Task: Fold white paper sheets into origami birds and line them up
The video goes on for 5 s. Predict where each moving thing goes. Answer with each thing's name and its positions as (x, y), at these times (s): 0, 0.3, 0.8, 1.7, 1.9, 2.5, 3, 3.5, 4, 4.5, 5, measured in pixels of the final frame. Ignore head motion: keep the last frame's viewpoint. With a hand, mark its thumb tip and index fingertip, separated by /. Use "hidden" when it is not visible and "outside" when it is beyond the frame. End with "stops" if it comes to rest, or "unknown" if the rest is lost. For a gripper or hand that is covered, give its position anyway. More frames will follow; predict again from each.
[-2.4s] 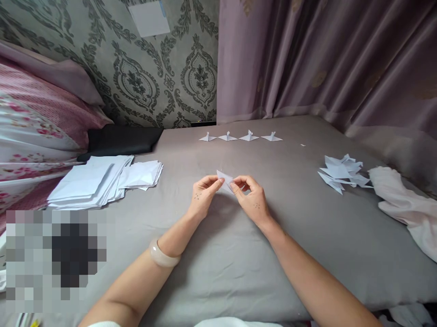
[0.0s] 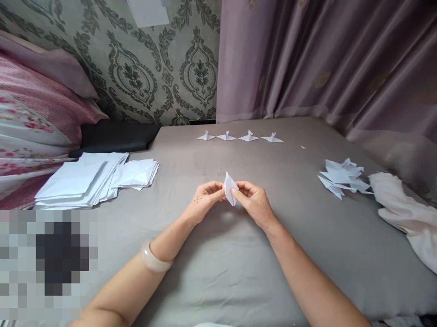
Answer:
white origami bird: (230, 190) (230, 189) (230, 187) (227, 196) (228, 198) (230, 201) (229, 204) (226, 195) stops
left hand: (229, 189)/(229, 191) (229, 191)/(228, 191) (230, 190)/(225, 192) (233, 193)/(230, 194) (234, 194)/(231, 196) (235, 194)/(234, 200) (234, 194)/(233, 201) (228, 188)/(228, 193) (223, 193)/(223, 187) (217, 200)/(224, 195) (220, 192)/(218, 197)
right hand: (231, 190)/(229, 188) (231, 191)/(230, 189) (229, 193)/(224, 189) (229, 189)/(230, 187) (231, 188)/(230, 189) (232, 188)/(232, 191) (232, 189)/(233, 195) (229, 189)/(229, 190) (232, 193)/(230, 190) (232, 199)/(225, 195) (230, 192)/(229, 196)

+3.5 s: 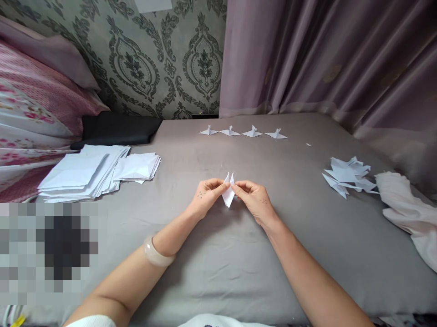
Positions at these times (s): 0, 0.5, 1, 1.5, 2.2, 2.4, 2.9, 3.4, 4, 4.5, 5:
left hand: (231, 184)/(231, 189) (225, 189)/(225, 183) (219, 196)/(226, 191) (222, 188)/(220, 192) (222, 189)/(219, 191) (221, 187)/(223, 189) (220, 201)/(223, 201) (222, 189)/(221, 190) (227, 190)/(225, 191) (231, 192)/(227, 191) (232, 191)/(228, 184)
right hand: (232, 185)/(231, 186) (235, 190)/(232, 186) (234, 196)/(227, 191) (232, 189)/(231, 192) (232, 188)/(233, 192) (232, 189)/(230, 189) (233, 195)/(227, 194) (240, 196)/(231, 197) (233, 191)/(237, 177) (230, 190)/(229, 184) (234, 184)/(235, 180)

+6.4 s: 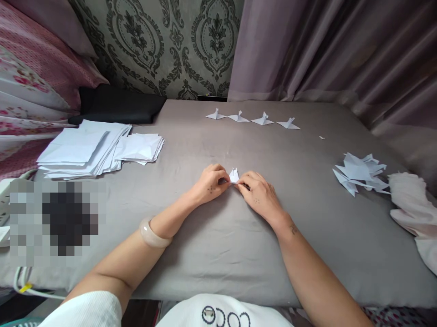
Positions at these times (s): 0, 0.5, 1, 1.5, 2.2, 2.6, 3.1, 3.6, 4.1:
left hand: (230, 182)/(230, 183) (229, 178)/(228, 181) (229, 179)/(226, 181) (230, 178)/(234, 180) (224, 186)/(234, 184) (222, 176)/(228, 175) (230, 185)/(234, 182) (231, 181)/(231, 183) (227, 177)/(224, 184)

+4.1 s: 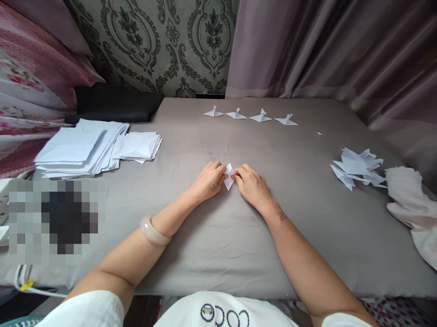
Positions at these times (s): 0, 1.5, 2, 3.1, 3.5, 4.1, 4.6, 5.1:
white origami bird: (229, 177) (228, 179) (228, 179) (229, 177) (220, 170) (224, 168) (228, 172) (229, 178)
left hand: (225, 174)/(222, 181) (228, 174)/(230, 177) (230, 174)/(231, 176) (230, 173)/(232, 177) (218, 168)/(221, 163) (213, 169)/(216, 166) (223, 176)/(226, 165) (226, 176)/(228, 174)
right hand: (234, 176)/(233, 178) (232, 173)/(232, 176) (231, 171)/(231, 176) (233, 167)/(236, 173) (236, 166)/(239, 171) (238, 168)/(239, 172) (235, 176)/(231, 173) (235, 177)/(233, 174)

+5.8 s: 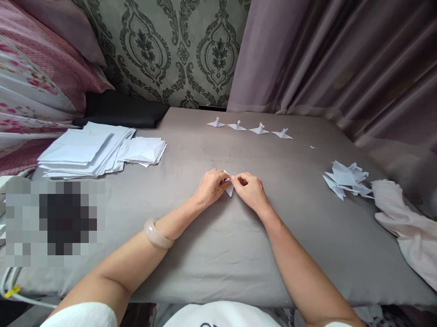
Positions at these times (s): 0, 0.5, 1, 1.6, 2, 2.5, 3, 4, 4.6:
white origami bird: (229, 184) (230, 184) (229, 183) (219, 175) (224, 178) (227, 181) (218, 174) (206, 142) (198, 122)
left hand: (229, 181)/(229, 184) (230, 181)/(232, 183) (231, 181)/(233, 183) (219, 170)/(220, 175) (226, 175)/(228, 176) (229, 176)/(229, 177) (221, 169)/(221, 169) (204, 146)/(202, 148) (197, 122)/(194, 126)
right hand: (232, 177)/(231, 183) (234, 178)/(235, 183) (234, 178)/(239, 182) (237, 174)/(239, 180) (230, 173)/(228, 174) (231, 175)/(228, 176) (234, 173)/(231, 172) (237, 176)/(232, 175) (236, 176)/(230, 177)

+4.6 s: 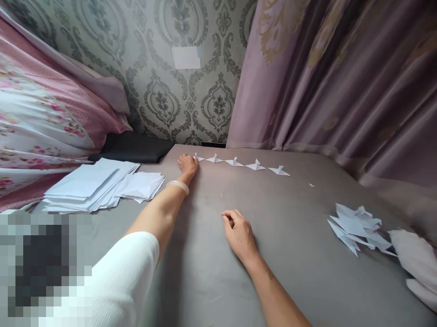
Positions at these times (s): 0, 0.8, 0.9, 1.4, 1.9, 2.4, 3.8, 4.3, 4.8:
small white paper sheet: (140, 184) (140, 184) (140, 184) (140, 184) (140, 184) (139, 184) (117, 171) (163, 191) (217, 214)
left hand: (196, 158)/(193, 161) (193, 157)/(189, 158) (189, 157)/(186, 157) (137, 173)/(139, 170) (140, 182)/(136, 174) (153, 190)/(138, 174) (118, 182)/(122, 175) unknown
right hand: (227, 217)/(221, 217) (227, 217)/(221, 217) (228, 217)/(222, 216) (227, 216)/(221, 217) (224, 218)/(222, 218) (223, 218)/(221, 217) (223, 218)/(222, 218) (227, 214)/(230, 203) (227, 213)/(229, 215)

